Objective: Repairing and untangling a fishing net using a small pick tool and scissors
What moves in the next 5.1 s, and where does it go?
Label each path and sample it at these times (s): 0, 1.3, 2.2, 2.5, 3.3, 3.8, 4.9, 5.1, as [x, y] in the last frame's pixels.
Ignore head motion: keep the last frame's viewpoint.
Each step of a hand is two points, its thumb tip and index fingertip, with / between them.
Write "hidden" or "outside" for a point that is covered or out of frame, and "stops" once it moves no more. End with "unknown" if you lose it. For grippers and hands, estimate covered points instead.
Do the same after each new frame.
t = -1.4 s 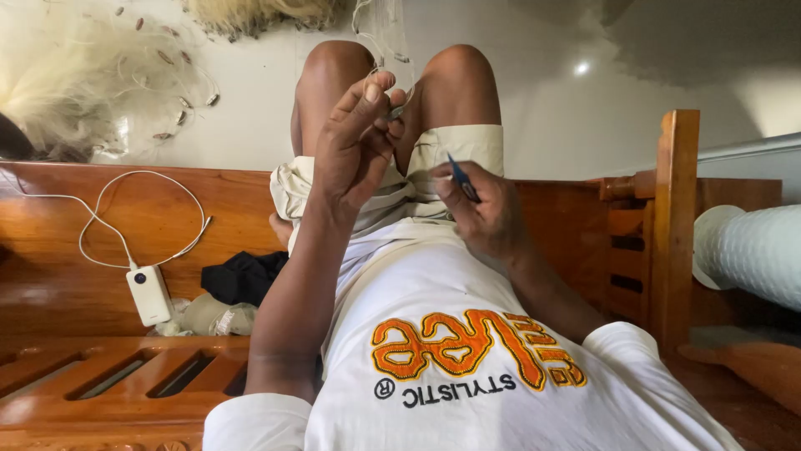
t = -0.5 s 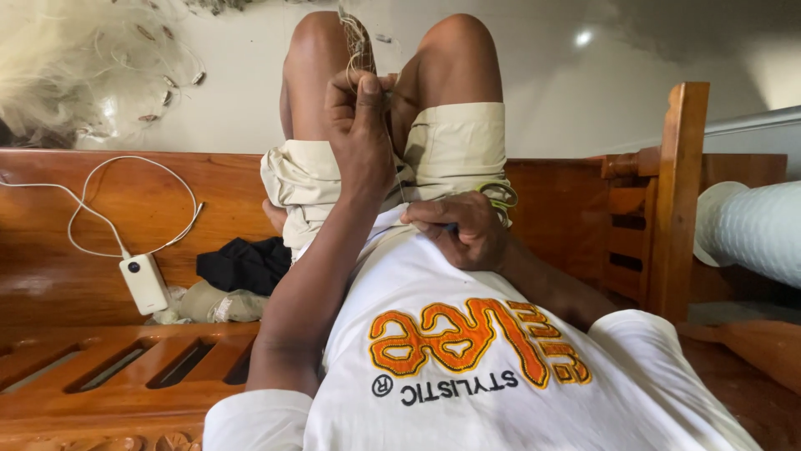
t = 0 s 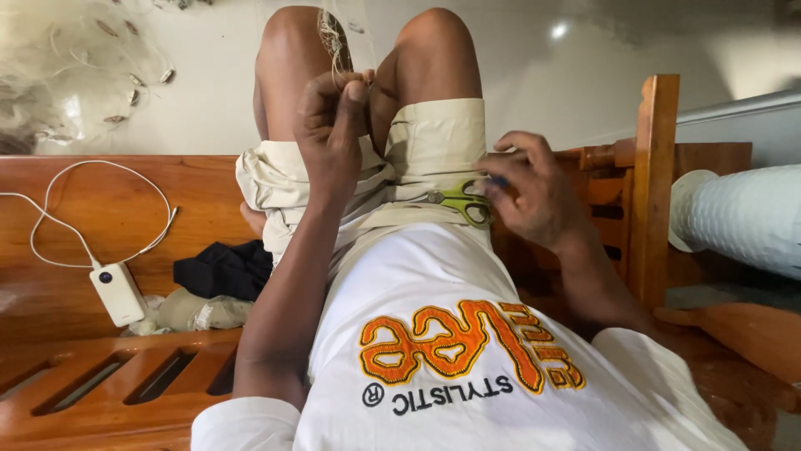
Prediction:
green-handled scissors: [456, 199] [485, 153] [487, 144] [484, 142] [470, 145] [433, 19] [455, 48] [459, 47]
blue netting needle: [498, 182] [503, 164] [513, 166] [511, 164] [504, 160] [458, 66] [475, 80] [477, 80]
fishing net with small weights: [338, 44] [347, 34] [361, 45] [368, 45] [358, 37] [319, 35] [344, 32] [345, 33]
left hand: [356, 87]/[358, 84] [358, 89]/[364, 82] [364, 112]/[370, 103] [369, 115]/[375, 104] [364, 106]/[367, 97] [326, 103]/[315, 88] [332, 92]/[325, 88] [332, 96]/[327, 88]
right hand: [483, 184]/[480, 166] [515, 171]/[491, 125] [509, 162]/[488, 107] [508, 158]/[489, 104] [492, 156]/[468, 102] [383, 79]/[403, 34] [399, 82]/[438, 40] [402, 81]/[440, 38]

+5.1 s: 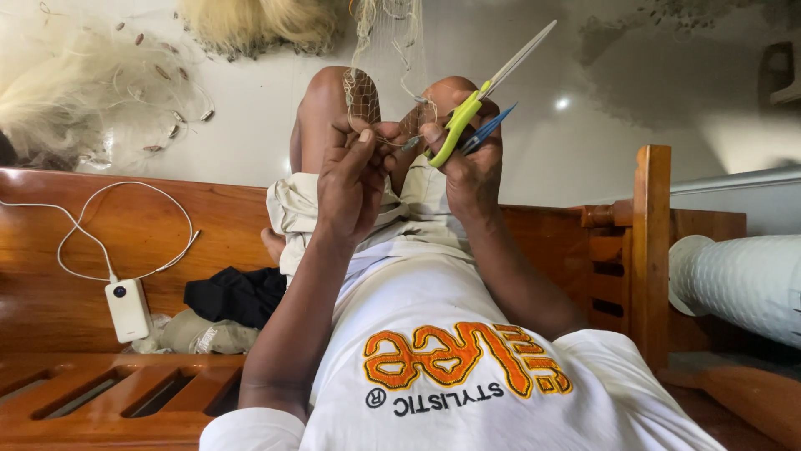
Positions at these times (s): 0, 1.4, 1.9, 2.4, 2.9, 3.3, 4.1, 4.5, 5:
green-handled scissors: [478, 96] [461, 119] [464, 113] [462, 76] [521, 98] [525, 95] [487, 141] stops
blue netting needle: [488, 129] [495, 135] [502, 126] [476, 109] [523, 123] [526, 119] [496, 155] [504, 165] [503, 160]
fishing net with small weights: [383, 85] [357, 81] [359, 79] [381, 58] [404, 58] [409, 57] [379, 69] [376, 75] [384, 76]
left hand: [367, 133]/[362, 127] [354, 131]/[352, 130] [351, 129]/[351, 128] [365, 104]/[384, 88] [362, 101]/[374, 105] [421, 120]/[397, 128] [411, 131]/[379, 143] [413, 136]/[385, 146] [411, 138]/[389, 144]
right hand: [426, 126]/[459, 94] [525, 121]/[458, 87] [511, 122]/[462, 84] [429, 106]/[435, 83] [457, 115]/[483, 97] [461, 113]/[485, 94] [470, 156]/[488, 99] [507, 158]/[481, 117] [519, 150]/[484, 112]

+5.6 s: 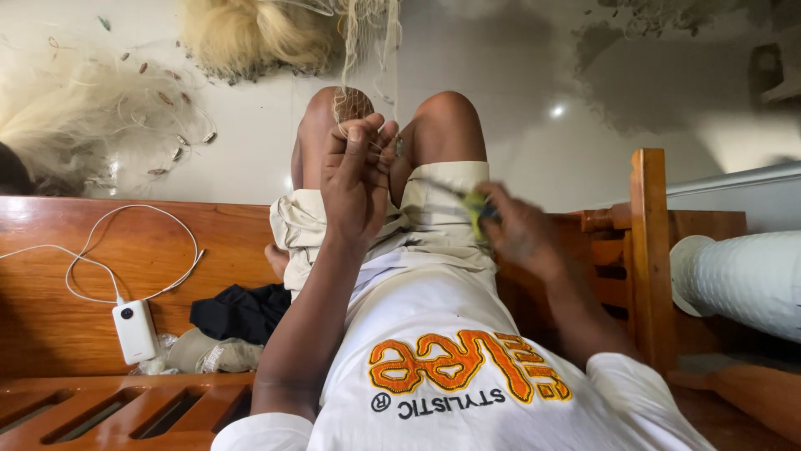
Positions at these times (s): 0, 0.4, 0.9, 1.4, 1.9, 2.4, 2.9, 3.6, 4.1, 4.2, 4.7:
green-handled scissors: [469, 200] [457, 237] [463, 240] stops
blue netting needle: [488, 213] [472, 244] [551, 133] [574, 131] [688, 146] [717, 160] [666, 161] [499, 185] [519, 181] [524, 180] [488, 179]
fishing net with small weights: [368, 85] [360, 77] [431, 63] [451, 62] [442, 73] [438, 79] [420, 75] [411, 77] [410, 99] [410, 100] [415, 110]
left hand: [353, 134]/[361, 129] [351, 130]/[360, 127] [484, 143]/[474, 112] [497, 164]/[475, 130] [495, 171]/[474, 153] [486, 177]/[469, 160] [469, 170]/[450, 151] [463, 178]/[437, 143] [453, 182]/[428, 151] [450, 184]/[424, 154] [450, 189]/[428, 161]
right hand: [487, 225]/[477, 189] [479, 252]/[467, 233] [542, 149]/[528, 133] [611, 130]/[598, 100] [696, 161]/[670, 135] [724, 172]/[698, 154] [638, 146]/[647, 145] [470, 181]/[471, 169] [492, 173]/[492, 167] [495, 173]/[495, 166] [461, 206]/[467, 161]

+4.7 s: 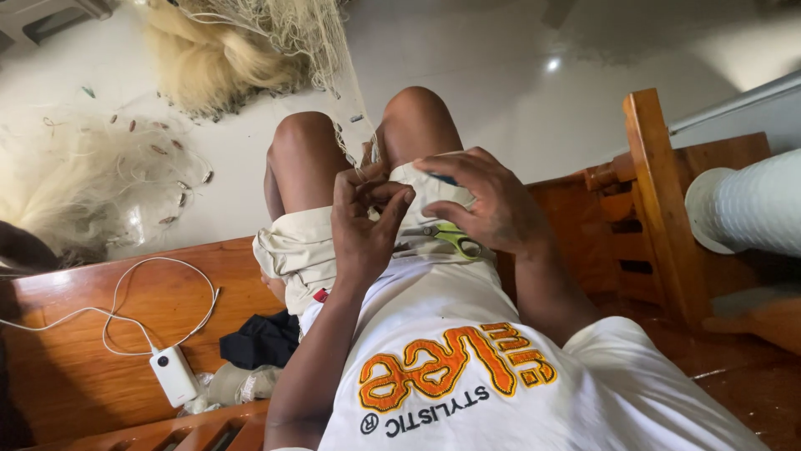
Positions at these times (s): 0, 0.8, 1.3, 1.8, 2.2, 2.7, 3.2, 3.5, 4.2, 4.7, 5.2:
blue netting needle: [443, 177] [443, 172] [456, 156] [406, 145] [372, 148] [382, 157] [382, 159] [377, 159] [358, 160] [367, 142] [353, 129]
fishing net with small weights: [357, 123] [343, 119] [345, 113] [306, 124] [302, 127] [306, 132] [309, 132] [304, 131] [313, 116] [321, 95] [323, 89]
left hand: [411, 193]/[383, 170] [405, 190]/[372, 161] [360, 166]/[359, 172] [302, 171]/[304, 174] [326, 175]/[316, 183] [337, 183]/[322, 192] [340, 182]/[325, 192] [338, 179]/[324, 193] [340, 168]/[321, 177] [357, 151]/[336, 162] [370, 145]/[347, 153]
right hand: [423, 209]/[417, 163] [418, 183]/[417, 174] [418, 169]/[420, 166] [366, 156]/[364, 147] [347, 160]/[342, 160] [349, 175]/[350, 171] [350, 175]/[350, 173] [346, 177]/[345, 170] [371, 150]/[373, 162] [409, 137]/[377, 113] [385, 119]/[364, 85]

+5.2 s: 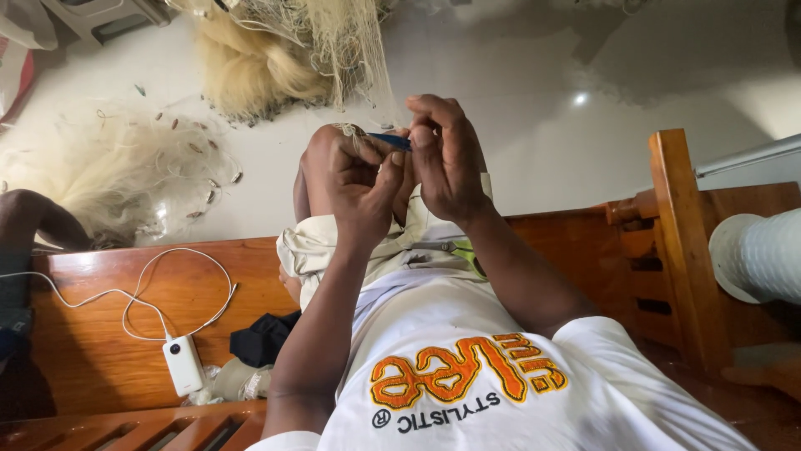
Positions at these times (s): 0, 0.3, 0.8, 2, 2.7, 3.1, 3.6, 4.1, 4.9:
blue netting needle: [392, 140] [382, 138] hidden [458, 209] [474, 223] [442, 276] [428, 281] [363, 176] [368, 182]
fishing net with small weights: [365, 103] [368, 100] [364, 110] [388, 119] [364, 127] [335, 136] [329, 131] [326, 135] [336, 141]
left hand: [402, 157]/[380, 163] [399, 155]/[377, 170] [385, 157]/[364, 166] [405, 161]/[389, 168] [372, 178]/[361, 182] [360, 202]/[339, 198] [373, 196]/[330, 191] [324, 181]/[320, 191] [341, 190]/[337, 198]
right hand: [421, 134]/[406, 102] [388, 144]/[380, 130] [421, 210]/[406, 193] [451, 218]/[445, 233] [454, 222]/[451, 227] [424, 291]/[409, 269] [415, 308]/[394, 272] [375, 177]/[364, 168] [363, 192]/[361, 172]

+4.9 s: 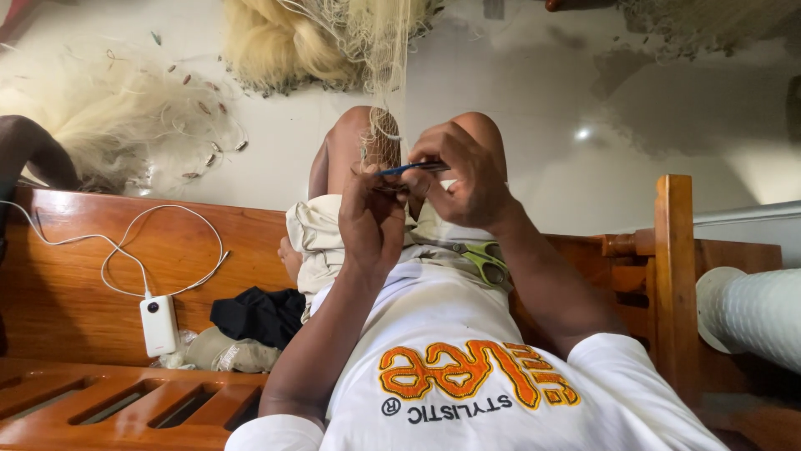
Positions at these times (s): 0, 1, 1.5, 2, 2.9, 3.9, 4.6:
blue netting needle: [411, 168] [447, 146] [468, 111] [469, 130] [478, 273] [463, 186] [403, 168]
left hand: [376, 173]/[372, 179] [372, 155]/[369, 166] [375, 157]/[381, 160] [377, 168]/[377, 179] [401, 162]/[381, 179] [364, 161]/[369, 169] [369, 168]/[373, 178]
right hand: [404, 177]/[405, 157] [464, 153]/[445, 139] [473, 117]/[479, 114] [471, 134]/[463, 127] [465, 276]/[458, 270] [466, 194]/[469, 200] [413, 165]/[413, 164]

